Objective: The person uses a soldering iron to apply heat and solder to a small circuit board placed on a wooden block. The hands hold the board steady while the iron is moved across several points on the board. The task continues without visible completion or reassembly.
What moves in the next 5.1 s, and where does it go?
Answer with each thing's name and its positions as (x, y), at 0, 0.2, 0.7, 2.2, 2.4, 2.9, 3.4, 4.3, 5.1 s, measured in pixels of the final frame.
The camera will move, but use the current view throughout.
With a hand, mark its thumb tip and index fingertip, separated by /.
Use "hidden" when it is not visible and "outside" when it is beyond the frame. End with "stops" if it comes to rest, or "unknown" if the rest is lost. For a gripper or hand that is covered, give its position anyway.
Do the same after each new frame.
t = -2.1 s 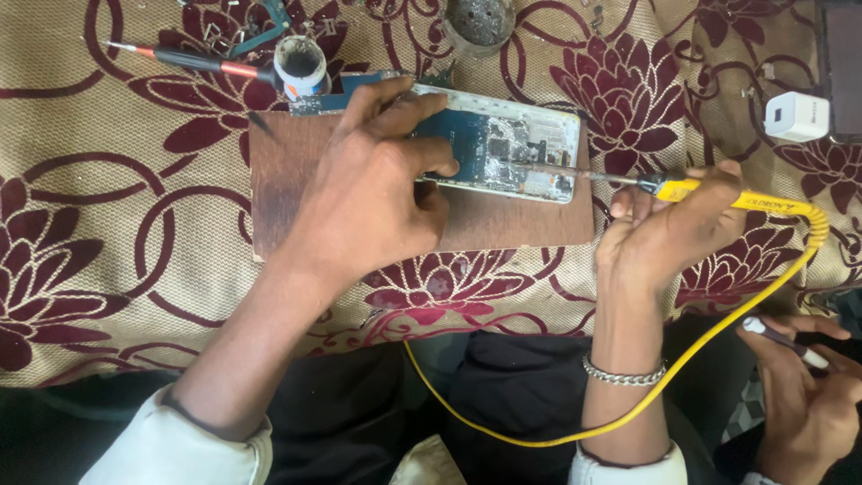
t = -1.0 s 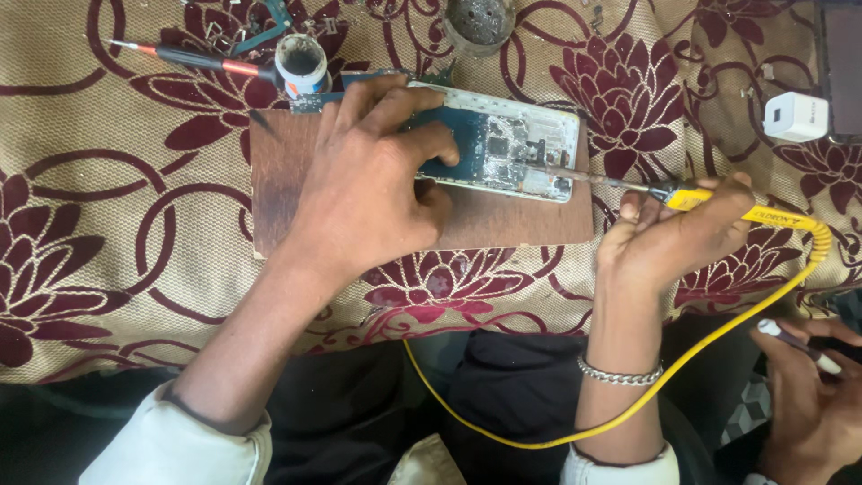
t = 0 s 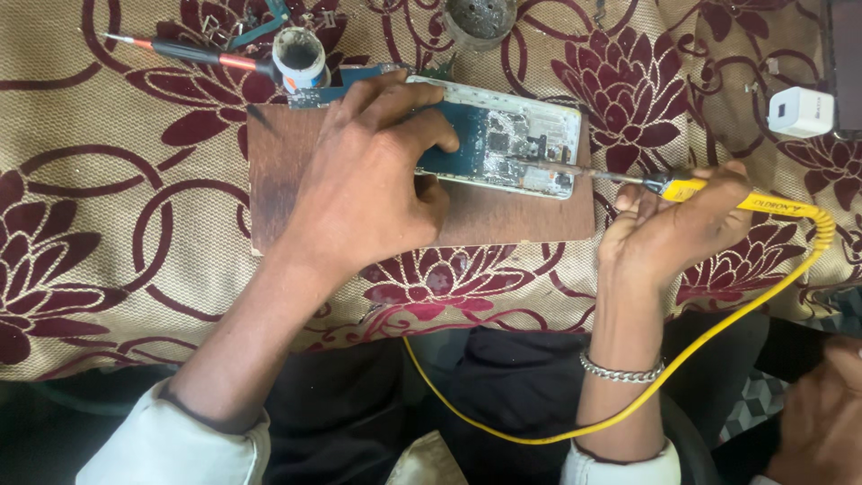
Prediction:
yellow soldering iron: (681, 190) (680, 190) (674, 186) (680, 191) (678, 190) (673, 184) (665, 182) (664, 175) (675, 172)
left hand: (418, 189)/(440, 146) (418, 188)/(443, 137) (420, 188)/(446, 115) (415, 187)/(446, 115) (416, 187)/(446, 116) (415, 184)/(442, 103) (416, 183)/(450, 76) (416, 181)/(451, 80) (441, 188)/(456, 87)
right hand: (738, 175)/(708, 181) (738, 173)/(706, 178) (735, 167)/(700, 174) (753, 176)/(709, 181) (731, 176)/(702, 177) (727, 167)/(696, 174) (721, 160)/(691, 170) (722, 152)/(686, 167) (756, 157)/(693, 161)

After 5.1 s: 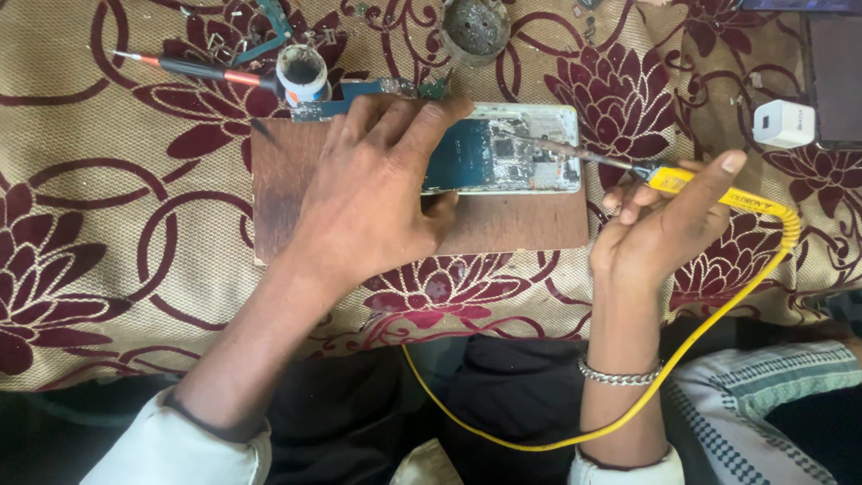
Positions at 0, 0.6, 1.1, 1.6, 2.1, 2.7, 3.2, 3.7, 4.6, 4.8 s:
yellow soldering iron: (668, 179) (669, 176) (673, 179) (674, 183) (679, 204) (670, 199) stops
left hand: (442, 197)/(454, 101) (451, 203)/(465, 110) (451, 204)/(463, 110) (450, 205)/(458, 113) (449, 203)/(452, 108) (452, 204)/(447, 84) (455, 207)/(450, 87) (460, 203)/(450, 115) (456, 194)/(455, 127) (456, 186)/(452, 122)
right hand: (746, 164)/(686, 169) (747, 164)/(685, 171) (756, 173)/(691, 172) (763, 179)/(691, 180) (775, 196)/(706, 196) (748, 187)/(692, 192) (764, 196)/(699, 198) (763, 191)/(700, 195) (781, 208)/(706, 195) (778, 206)/(701, 193)

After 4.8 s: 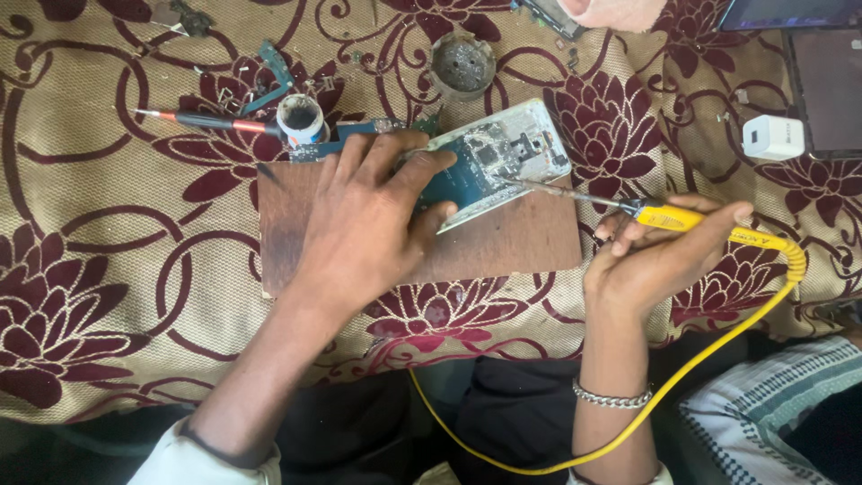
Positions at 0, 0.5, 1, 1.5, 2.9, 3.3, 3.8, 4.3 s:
left hand: (449, 213)/(442, 155) (457, 243)/(449, 147) (452, 227)/(426, 136) (455, 228)/(422, 154) (451, 227)/(425, 153) stops
right hand: (756, 217)/(685, 207) (740, 211)/(679, 206) (703, 197)/(688, 206) (703, 197)/(690, 208) (701, 219)/(695, 221) (697, 200)/(689, 212) (701, 204)/(693, 207) (694, 190)/(685, 200)

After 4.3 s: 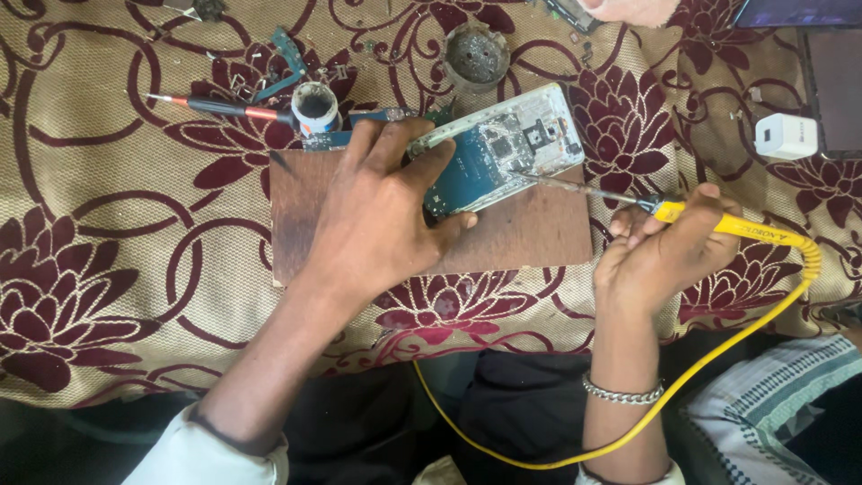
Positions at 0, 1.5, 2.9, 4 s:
yellow soldering iron: (673, 213) (667, 202) (667, 207) (670, 231)
blue circuit board in white phone frame: (490, 152) (511, 182) (512, 185) (494, 179)
left hand: (460, 226)/(439, 149) (467, 247)/(451, 175) (468, 252)/(458, 178) (453, 241)/(451, 171)
right hand: (711, 191)/(702, 201) (726, 183)/(682, 198) (736, 194)/(686, 199) (720, 211)/(702, 218)

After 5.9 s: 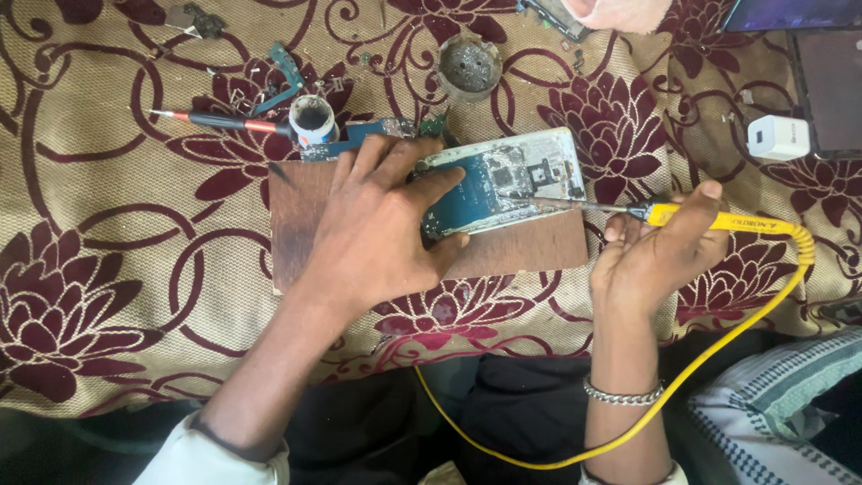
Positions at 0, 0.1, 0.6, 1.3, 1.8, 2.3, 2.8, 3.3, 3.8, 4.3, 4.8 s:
yellow soldering iron: (665, 214) (662, 213) (664, 202) (662, 200) (660, 200) (661, 198) (659, 197) (671, 208) (660, 198) (659, 200) (658, 210)
right hand: (726, 188)/(689, 206) (722, 187)/(685, 204) (732, 192)/(682, 198) (732, 190)/(681, 196) (723, 185)/(679, 197) (728, 188)/(677, 195) (725, 186)/(677, 194) (746, 200)/(689, 203) (728, 192)/(680, 193) (727, 193)/(678, 194) (724, 202)/(675, 199)

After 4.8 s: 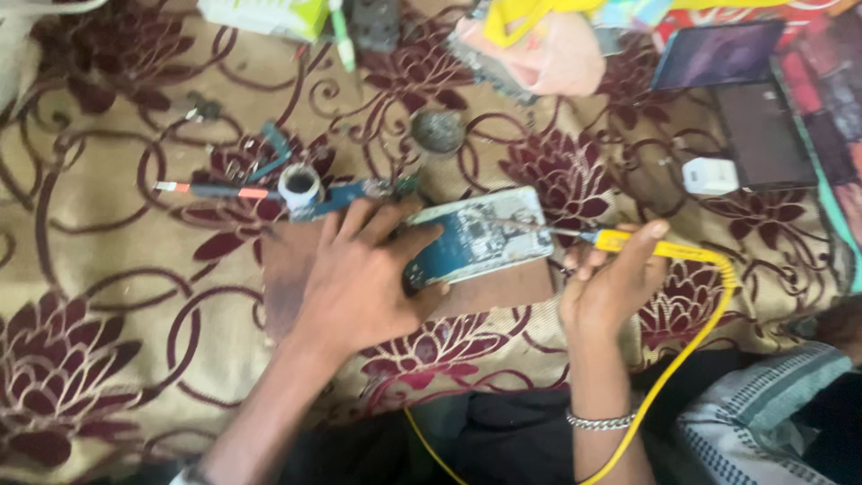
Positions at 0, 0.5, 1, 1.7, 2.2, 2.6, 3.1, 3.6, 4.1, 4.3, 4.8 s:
yellow soldering iron: (613, 241) (630, 250) (622, 245) (635, 261) (593, 254) (604, 251) (614, 262) (607, 263) (601, 256) stops
left hand: (436, 293)/(432, 231) (444, 295)/(434, 230) (524, 379)/(515, 307) outside/(552, 417) (483, 389)/(444, 290) (435, 304)/(402, 248) (428, 291)/(408, 250) (419, 297)/(409, 256) (416, 298)/(409, 257) (416, 299)/(409, 258) (420, 300)/(418, 262)
right hand: (665, 230)/(626, 231) (699, 243)/(645, 240) (697, 235)/(643, 234) (702, 261)/(650, 252) (650, 236)/(600, 243) (668, 239)/(614, 248) (668, 246)/(629, 251) (649, 245)/(618, 253) (638, 234)/(610, 245) stops

